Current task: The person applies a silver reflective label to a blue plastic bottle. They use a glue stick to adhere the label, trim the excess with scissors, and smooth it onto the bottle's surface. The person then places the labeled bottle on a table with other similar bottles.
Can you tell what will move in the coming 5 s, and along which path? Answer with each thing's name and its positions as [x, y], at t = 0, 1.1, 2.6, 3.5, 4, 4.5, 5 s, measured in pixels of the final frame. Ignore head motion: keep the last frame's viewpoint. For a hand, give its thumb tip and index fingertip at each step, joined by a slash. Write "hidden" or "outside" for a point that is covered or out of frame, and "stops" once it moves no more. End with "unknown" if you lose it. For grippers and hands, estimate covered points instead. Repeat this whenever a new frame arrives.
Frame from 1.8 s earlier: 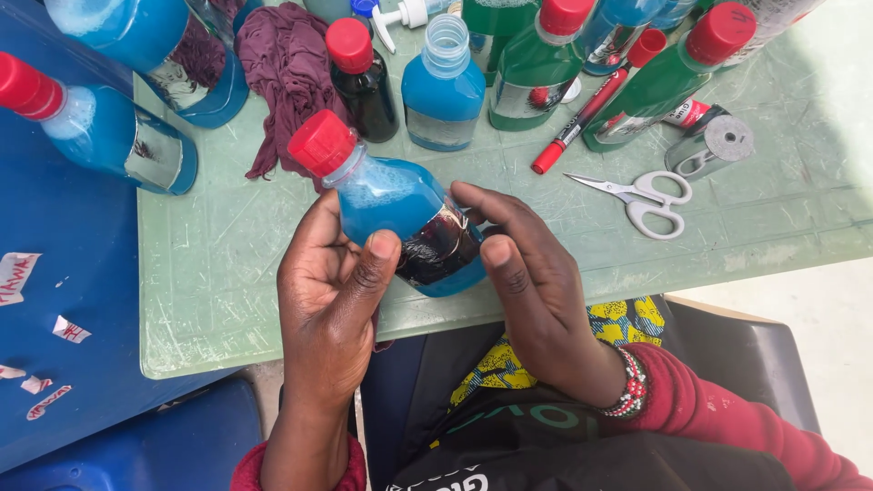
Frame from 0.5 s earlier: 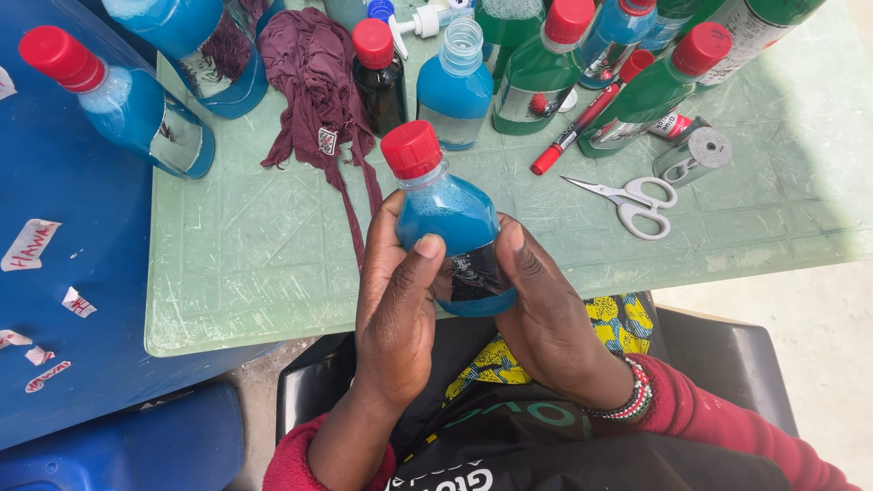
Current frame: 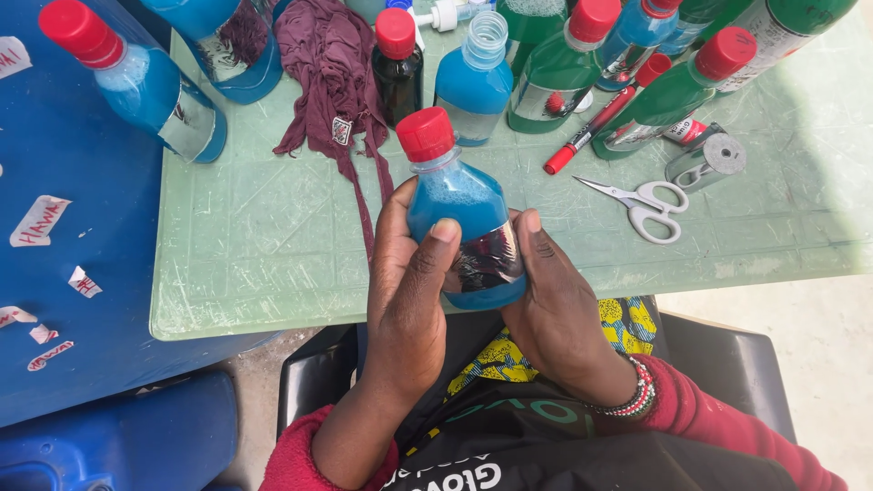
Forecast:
blue bottle with red cap and silver label: [460, 218] [446, 211] [494, 203] [473, 212] [476, 217] [484, 223] [474, 226]
left hand: [443, 224]/[445, 181] [443, 222]/[431, 201] [439, 248]/[479, 263] [398, 244]/[443, 271] [391, 234]/[445, 246] [408, 212]/[434, 254] [403, 209]/[428, 243]
right hand: [504, 256]/[503, 209] [476, 261]/[458, 225] [562, 228]/[488, 214] [538, 232]/[469, 205] [523, 240]/[465, 209] [546, 211]/[461, 201] [523, 220]/[471, 209]

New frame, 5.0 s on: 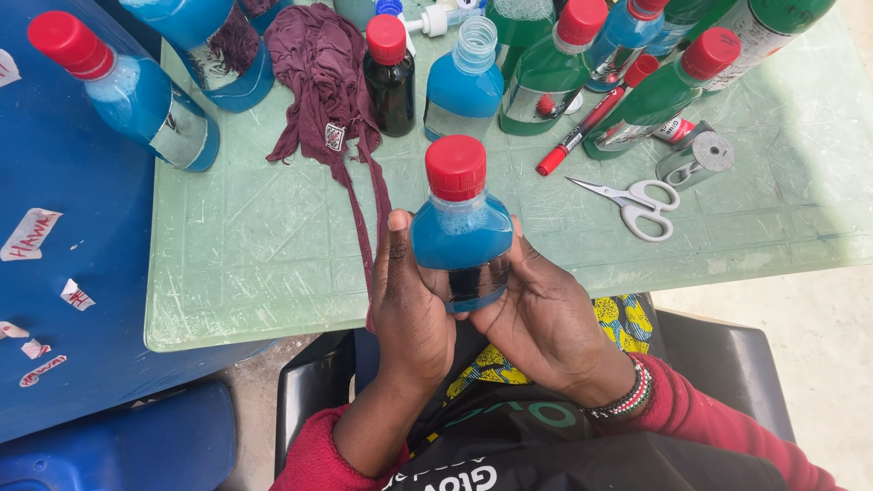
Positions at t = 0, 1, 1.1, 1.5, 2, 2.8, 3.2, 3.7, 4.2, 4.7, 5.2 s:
blue bottle with red cap and silver label: [462, 232] [434, 220] [436, 220] [462, 229] [476, 230] [219, 122] [247, 87] [254, 82] stops
left hand: [392, 217]/[418, 249] [361, 220]/[400, 230] [363, 224]/[399, 257] [390, 218]/[428, 263] [483, 257]/[454, 210] [254, 138]/[183, 109] [277, 101]/[211, 78] [246, 140]/[179, 133] [201, 141]/[121, 124] [142, 182]/[98, 107] [181, 157]/[116, 98]
right hand: [510, 224]/[459, 214] [481, 285]/[433, 233] [476, 293]/[431, 230] [509, 265]/[452, 239] [529, 229]/[484, 218] [515, 242]/[492, 227] [514, 253]/[490, 238] [526, 261]/[500, 247] [536, 270]/[513, 257] [535, 275]/[513, 263] [543, 278]/[517, 267]

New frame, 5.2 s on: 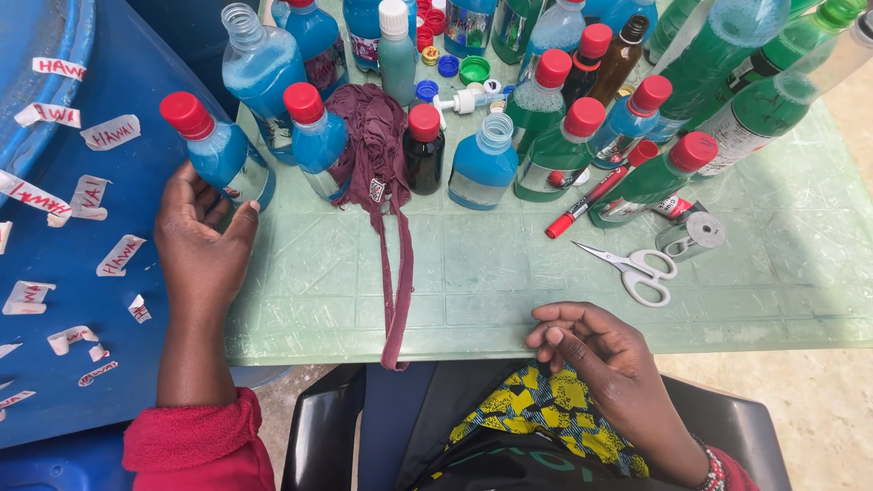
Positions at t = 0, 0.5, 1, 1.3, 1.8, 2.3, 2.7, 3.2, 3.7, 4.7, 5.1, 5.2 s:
blue bottle with red cap and silver label: [224, 157] [225, 160] [225, 158] [226, 157] [229, 206] [406, 262] [453, 278] [459, 302] [461, 300] [454, 291] [446, 292] [444, 292]
red and silver glue stick: [675, 209] [675, 209] [675, 209] [675, 209] [675, 209] [675, 209] [675, 209] [675, 209] [675, 209] [667, 244] [544, 310] [523, 320]
left hand: [252, 200]/[212, 152] [222, 195]/[194, 139] [251, 188]/[187, 132] [247, 178]/[201, 130] [243, 227]/[203, 183] [414, 290]/[390, 251] [465, 307]/[434, 254] [484, 324]/[467, 275] [487, 319]/[462, 270] [479, 300]/[455, 272] [473, 298]/[452, 277] [471, 297]/[452, 277]
right hand: [552, 330]/[529, 318] [551, 330]/[528, 320] [552, 330]/[529, 319] [552, 331]/[529, 320] [535, 337]/[512, 324] [435, 336]/[463, 230] [485, 333]/[483, 262] [502, 338]/[483, 279] [721, 213]/[725, 210] [688, 248]/[669, 211] [541, 327]/[550, 282] [520, 337]/[527, 296]

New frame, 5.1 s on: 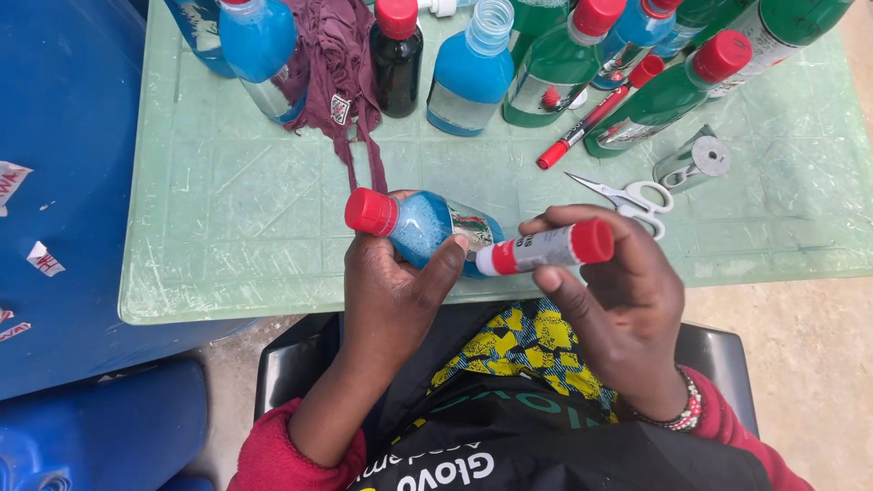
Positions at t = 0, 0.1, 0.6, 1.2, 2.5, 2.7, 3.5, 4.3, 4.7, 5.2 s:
red and silver glue stick: [546, 248] [522, 261] [523, 276] [523, 265] [544, 277] [546, 287] [538, 295] [524, 301] [571, 287] [531, 281]
left hand: [460, 236]/[435, 213] [458, 236]/[435, 213] [454, 237]/[434, 215] [452, 234]/[434, 213] [440, 222]/[434, 199] stops
right hand: [543, 268]/[554, 216] [519, 280]/[526, 233] [526, 295]/[532, 255] [520, 285]/[533, 237] [499, 279]/[517, 275] [502, 286]/[521, 285] [487, 289]/[506, 297] [477, 282]/[500, 293] [509, 267]/[534, 285] [463, 274]/[503, 279]

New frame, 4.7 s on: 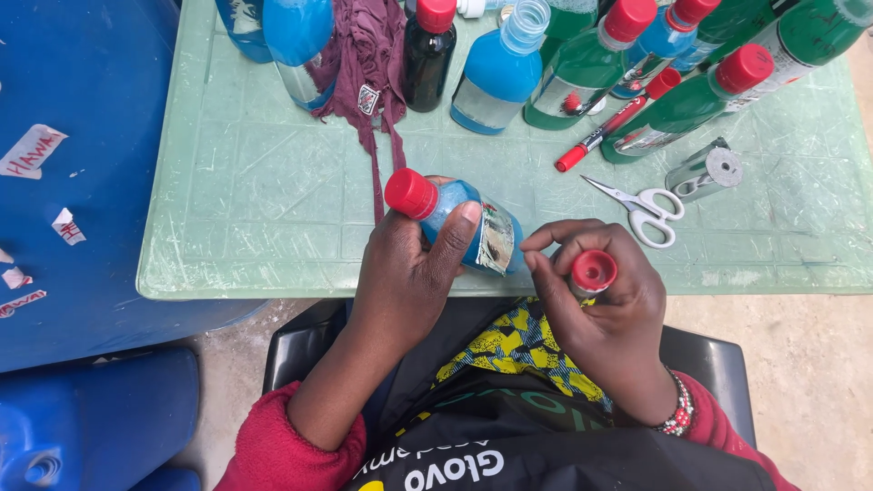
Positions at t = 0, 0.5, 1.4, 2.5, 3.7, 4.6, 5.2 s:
red and silver glue stick: [591, 277] [550, 271] [497, 347] [502, 355] [520, 326] [489, 351] [540, 298]
left hand: [467, 210]/[462, 196] [468, 210]/[459, 195] [456, 198]/[454, 209] [448, 197]/[442, 231] [460, 204]/[456, 205] [447, 192]/[436, 235] [482, 214]/[451, 237]
right hand: [529, 256]/[555, 274] [483, 262]/[523, 268] [458, 304]/[497, 330] [501, 319]/[505, 340] [482, 293]/[502, 321] [494, 316]/[488, 323] [486, 271]/[500, 254]

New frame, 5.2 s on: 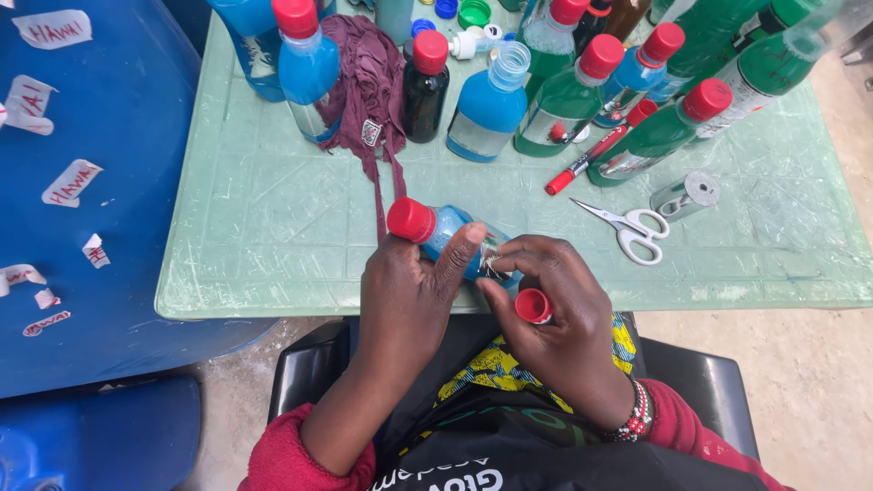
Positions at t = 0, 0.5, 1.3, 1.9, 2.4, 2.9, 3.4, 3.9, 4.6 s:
red and silver glue stick: [533, 307] [528, 307] [556, 273] [584, 271] [534, 307] [516, 317] [513, 318] [558, 334] [485, 368]
left hand: [478, 231]/[450, 254] [481, 231]/[452, 238] [485, 235]/[464, 227] [481, 264]/[466, 230] [472, 256]/[463, 235] [470, 238]/[454, 263] [465, 239]/[456, 263] [467, 236]/[442, 275] [463, 231]/[452, 266]
right hand: [482, 284]/[495, 267] [475, 285]/[493, 269] [497, 270]/[507, 263] [570, 247]/[547, 241] [540, 332]/[537, 283] [501, 335]/[518, 296] [494, 335]/[510, 296] [569, 334]/[558, 313] [453, 371]/[487, 349]

